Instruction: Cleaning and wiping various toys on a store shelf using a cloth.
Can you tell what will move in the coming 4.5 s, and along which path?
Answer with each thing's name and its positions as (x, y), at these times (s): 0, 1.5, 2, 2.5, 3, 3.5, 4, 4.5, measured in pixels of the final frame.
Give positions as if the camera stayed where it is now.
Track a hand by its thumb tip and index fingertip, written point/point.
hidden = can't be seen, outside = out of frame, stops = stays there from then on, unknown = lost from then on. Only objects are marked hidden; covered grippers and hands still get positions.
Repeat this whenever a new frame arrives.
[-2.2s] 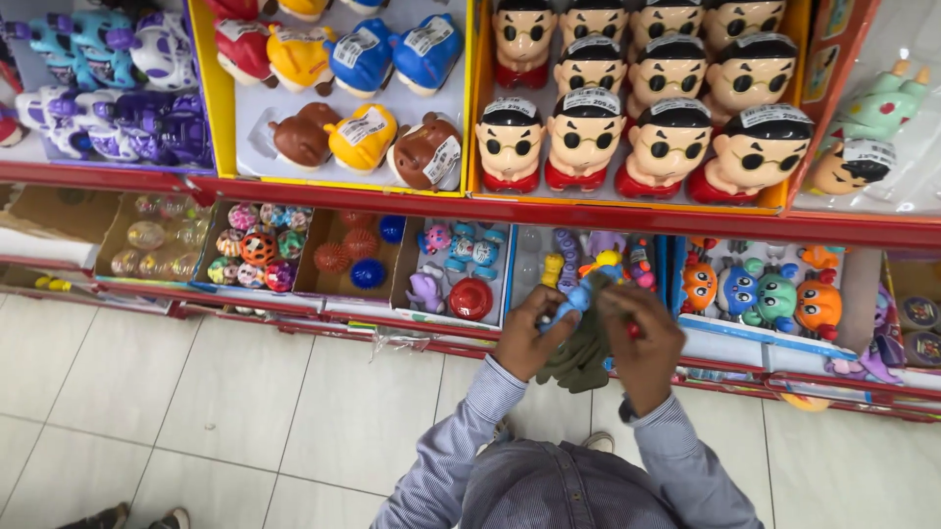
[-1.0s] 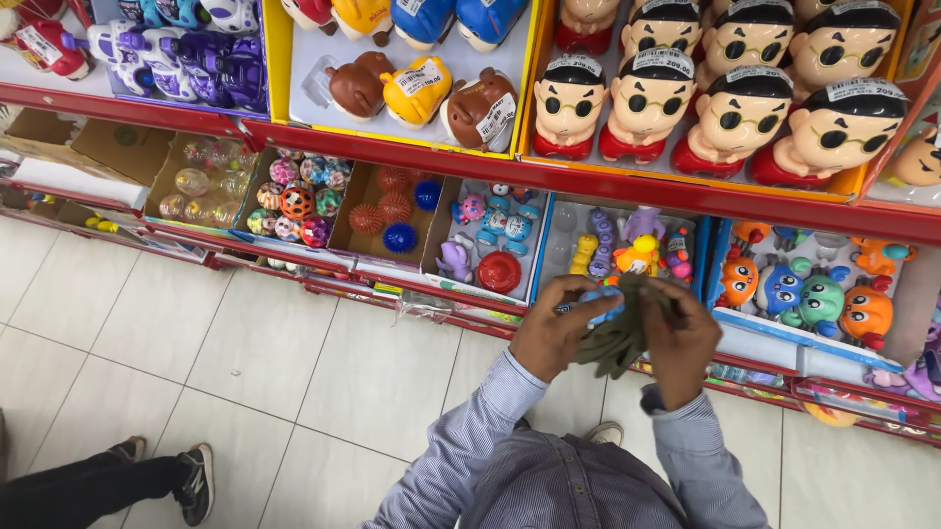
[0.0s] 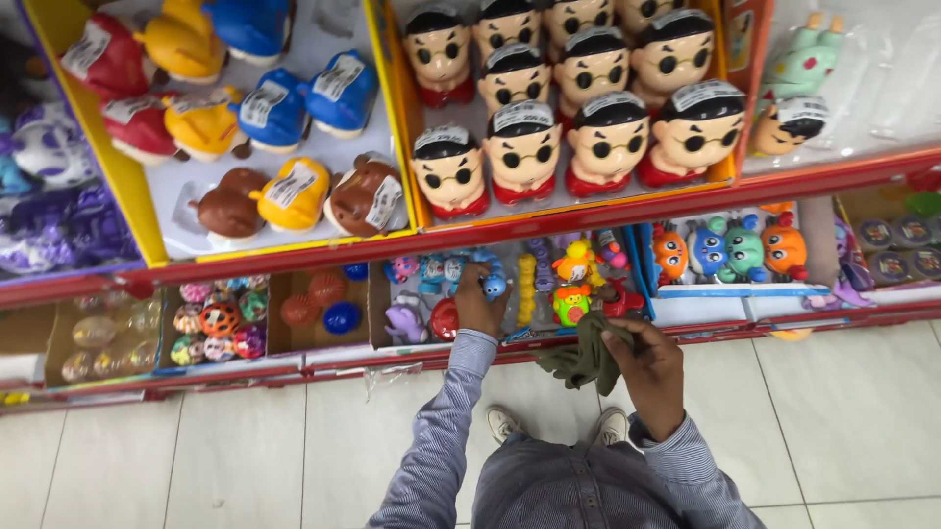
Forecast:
olive green cloth: (582, 357) (531, 422) (486, 417) (471, 405) (472, 411) (517, 429) (510, 442) (508, 415)
blue caterpillar toy: (494, 285) (513, 285) stops
purple and white animal toy: (406, 320) (406, 320) (403, 336) (347, 337) (377, 392) (399, 430) (412, 421) (393, 410)
left hand: (509, 287)/(487, 274) (416, 357)/(422, 318) (417, 325)/(427, 312) (402, 334)/(392, 308) (445, 390)/(425, 367) (460, 413)/(436, 381) (467, 416)/(443, 382) (454, 407)/(434, 373)
right hand: (608, 339)/(609, 322) (567, 384)/(556, 372) (533, 396)/(527, 382) (511, 379)/(512, 359) (472, 393)/(474, 378) (498, 391)/(500, 411) (502, 391)/(513, 414) (500, 379)/(487, 373)

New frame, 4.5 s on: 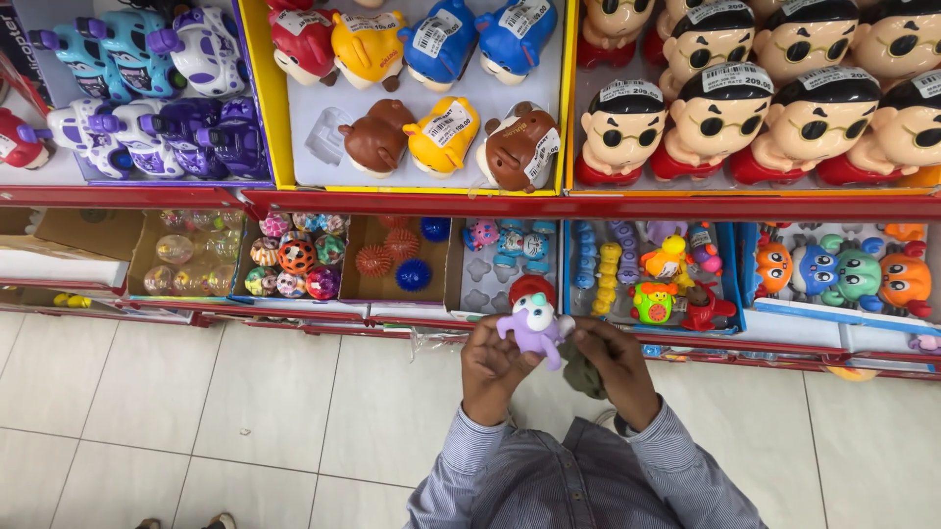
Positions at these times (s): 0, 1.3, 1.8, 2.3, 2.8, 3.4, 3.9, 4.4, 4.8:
olive green cloth: (584, 373) (583, 388) (568, 395) (573, 401) (583, 403) (558, 408) stops
purple and white animal toy: (534, 326) (554, 334) (546, 334) (551, 343) (547, 343) (537, 349) stops
left hand: (538, 354)/(518, 320) (524, 343)/(534, 328) (519, 350)/(527, 331) (520, 351)/(527, 342) (518, 358)/(528, 342) (512, 363)/(516, 349) (507, 365)/(514, 350) (510, 372)/(511, 361) (503, 366)/(509, 363)
right hand: (580, 337)/(565, 330) (581, 340)/(564, 326) (576, 341)/(559, 327) (579, 347)/(563, 328) (576, 345)/(559, 329) (567, 351)/(550, 337) (566, 347)/(548, 335) (565, 343)/(547, 335) (564, 337)/(546, 329)

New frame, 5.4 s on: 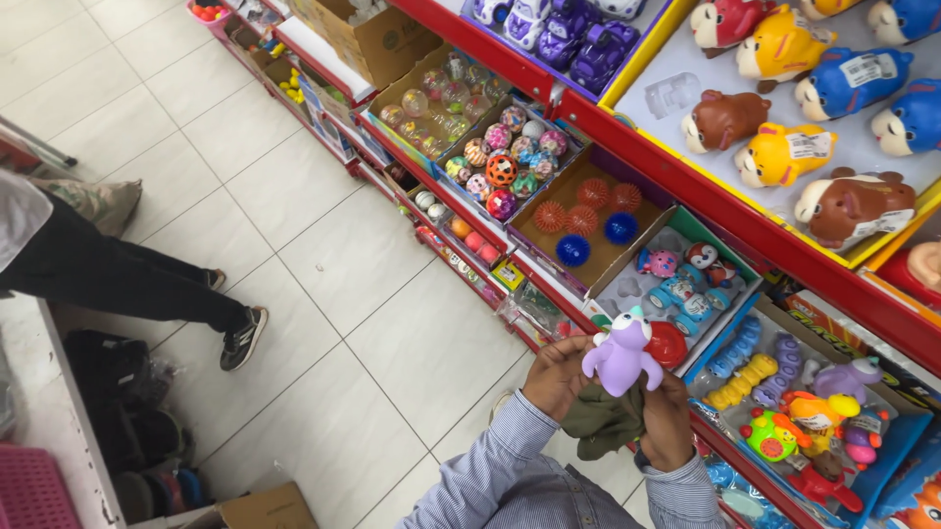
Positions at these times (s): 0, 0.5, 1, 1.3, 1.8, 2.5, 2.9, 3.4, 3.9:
olive green cloth: (603, 420) (579, 411) (556, 413) (545, 411) (548, 419) (569, 415) (574, 432) (567, 422) (576, 414)
purple and white animal toy: (622, 354) (581, 340) (542, 344) (522, 345) (522, 347) (536, 344) (543, 347) (556, 349) (572, 347)
left hand: (591, 358)/(600, 347) (555, 349)/(565, 336) (525, 361)/(531, 341) (506, 362)/(511, 339) (507, 368)/(511, 343) (518, 364)/(524, 339) (523, 364)/(532, 339) (534, 362)/(546, 339) (547, 355)/(563, 337)
right hand: (643, 371)/(629, 361) (605, 356)/(591, 345) (574, 348)/(559, 332) (554, 350)/(541, 329) (551, 346)/(535, 336) (569, 348)/(553, 337) (574, 354)/(561, 336) (584, 359)/(572, 344) (602, 374)/(603, 349)

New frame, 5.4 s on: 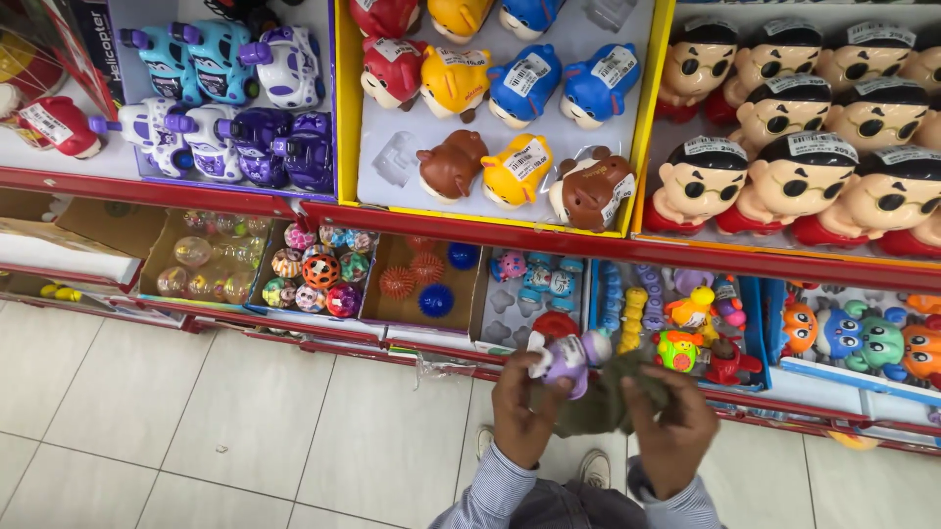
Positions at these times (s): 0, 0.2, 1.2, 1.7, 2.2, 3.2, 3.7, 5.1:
olive green cloth: (603, 400) (607, 389) (616, 409) (552, 431) (546, 390) (610, 375) (614, 369) (580, 376)
purple and white animal toy: (568, 360) (575, 371) (562, 379) (508, 360) (502, 307) (509, 314) stops
round red toy: (554, 328) (554, 328) (554, 328) (554, 328) (554, 328) (569, 340) (564, 332) (565, 331)
left hand: (566, 381)/(545, 360) (577, 394)/(569, 377) (562, 391)/(524, 349) (466, 356)/(490, 343) (514, 329)/(498, 298) (569, 360)/(558, 322) (552, 324)/(563, 319) (584, 371)/(555, 299)
right hand: (630, 384)/(644, 366) (614, 381)/(625, 358) (668, 354)/(662, 336) (513, 392)/(527, 372) (598, 373)/(604, 338) (645, 334)/(650, 316) (647, 338)/(639, 317) (583, 377)/(576, 349)

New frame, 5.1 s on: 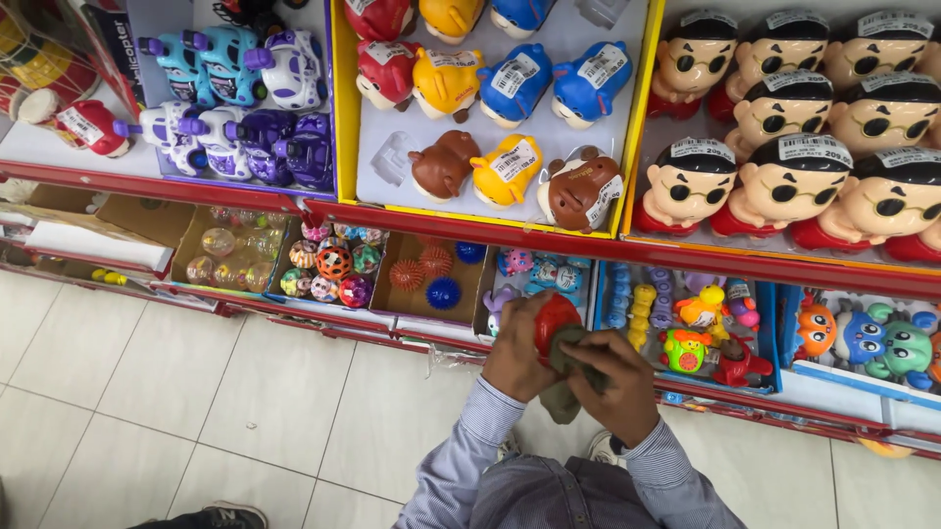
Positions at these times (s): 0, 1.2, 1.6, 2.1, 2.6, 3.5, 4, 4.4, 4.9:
olive green cloth: (570, 370) (604, 359) (617, 362) (605, 369) (583, 388) (623, 382) (620, 375) (622, 366) (598, 370)
light blue toy car: (556, 276) (556, 276) (581, 277) (595, 311) (591, 330) (573, 289) (562, 274) stops
small pink toy: (516, 262) (516, 262) (516, 262) (516, 262) (516, 262) (516, 262) (523, 256) (529, 251) (585, 307)
left hand: (575, 365)/(545, 293) (555, 275)/(563, 247) (571, 286)/(573, 248) (591, 313)/(599, 297) (593, 335)/(590, 309) (554, 280)/(562, 261) (546, 277)/(552, 256) (529, 260)/(530, 225) (582, 328)/(583, 287)
right hand: (574, 371)/(566, 343) (651, 350)/(653, 328) (659, 355)/(668, 328) (628, 345)/(625, 316) (621, 360)/(628, 337) (661, 365)/(684, 341) (650, 350)/(671, 325) (654, 350)/(672, 321) (615, 342)/(622, 319)

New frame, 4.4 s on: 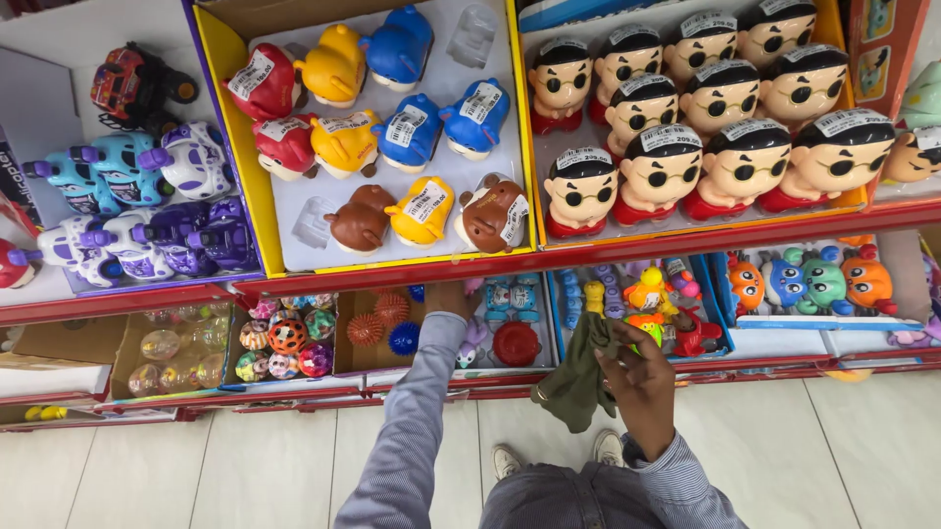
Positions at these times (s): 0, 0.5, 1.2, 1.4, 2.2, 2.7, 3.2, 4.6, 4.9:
olive green cloth: (576, 379) (553, 389) (544, 389) (533, 389) (530, 382) (526, 377) (542, 373) (523, 382) (513, 385)
small pink toy: (472, 285) (527, 331) (510, 349) (521, 339) (441, 307) hidden hidden (434, 299) (434, 299)
red and white animal toy: hidden hidden hidden hidden hidden hidden hidden (501, 382) (472, 383)
left hand: (475, 293)/(468, 260) (532, 351)/(525, 311) (529, 372)/(517, 328) (529, 381)/(517, 338) (471, 315)/(446, 284) (489, 267)/(487, 240) (490, 264)/(488, 242) (485, 393)/(496, 362) (495, 409)/(462, 356)
right hand: (601, 356)/(611, 324) (563, 357)/(563, 335) (561, 352)/(559, 328) (541, 383)/(535, 354) (553, 359)/(557, 334) (562, 353)/(569, 328) (575, 343)/(577, 318) (538, 378)/(536, 353) (525, 404)/(525, 379)

